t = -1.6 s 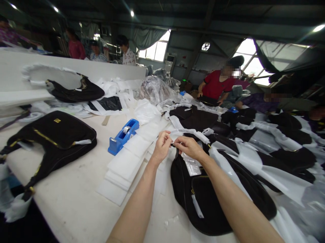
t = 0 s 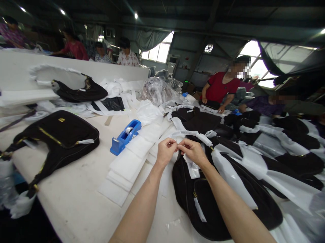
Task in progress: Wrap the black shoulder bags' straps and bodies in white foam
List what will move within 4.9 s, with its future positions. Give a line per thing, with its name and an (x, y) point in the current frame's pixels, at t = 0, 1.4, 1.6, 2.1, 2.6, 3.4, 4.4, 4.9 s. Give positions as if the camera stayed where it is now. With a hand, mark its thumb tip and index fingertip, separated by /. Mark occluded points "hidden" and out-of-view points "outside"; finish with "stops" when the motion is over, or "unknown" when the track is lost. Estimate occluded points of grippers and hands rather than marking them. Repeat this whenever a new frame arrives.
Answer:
black shoulder bag: (223, 197) (222, 196) (222, 196) (224, 196) (223, 194) (223, 195) (227, 200) (228, 203)
white hang tag in plastic sleeve: (193, 168) (192, 167) (192, 164) (180, 138) (180, 136) (173, 135) (175, 175) (175, 175)
white foam strap sleeve: (201, 137) (201, 137) (201, 137) (201, 137) (201, 137) (201, 137) (201, 137) (220, 114)
left hand: (177, 144)/(176, 145) (175, 145)/(176, 147) (176, 147)/(175, 148) (169, 142)/(168, 144) (169, 142)/(168, 134) (165, 136)/(169, 131) (185, 147)/(186, 150) (199, 156)/(198, 145)
right hand: (177, 146)/(178, 149) (181, 143)/(181, 145) (178, 143)/(179, 145) (192, 148)/(186, 138) (182, 140)/(181, 145) (179, 144)/(178, 143) (180, 160)/(181, 154) (210, 139)/(206, 134)

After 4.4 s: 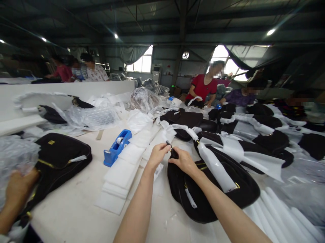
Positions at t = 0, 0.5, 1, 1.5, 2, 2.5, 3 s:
black shoulder bag: (211, 186) (210, 187) (210, 186) (211, 189) (212, 190) (211, 190) (214, 195)
white foam strap sleeve: (184, 128) (190, 113) (206, 119) (202, 115) (203, 115) (197, 112) (207, 113)
left hand: (170, 146)/(172, 149) (182, 151)/(181, 143) (178, 152)/(182, 151) (178, 151)/(179, 146) (179, 151)/(179, 144) (181, 151)/(181, 147) unknown
right hand: (169, 160)/(169, 154) (188, 135)/(186, 131) (185, 131)/(187, 131) (177, 138)/(180, 137) (177, 140)/(178, 140) (182, 140)/(174, 140) (183, 147)/(177, 145)

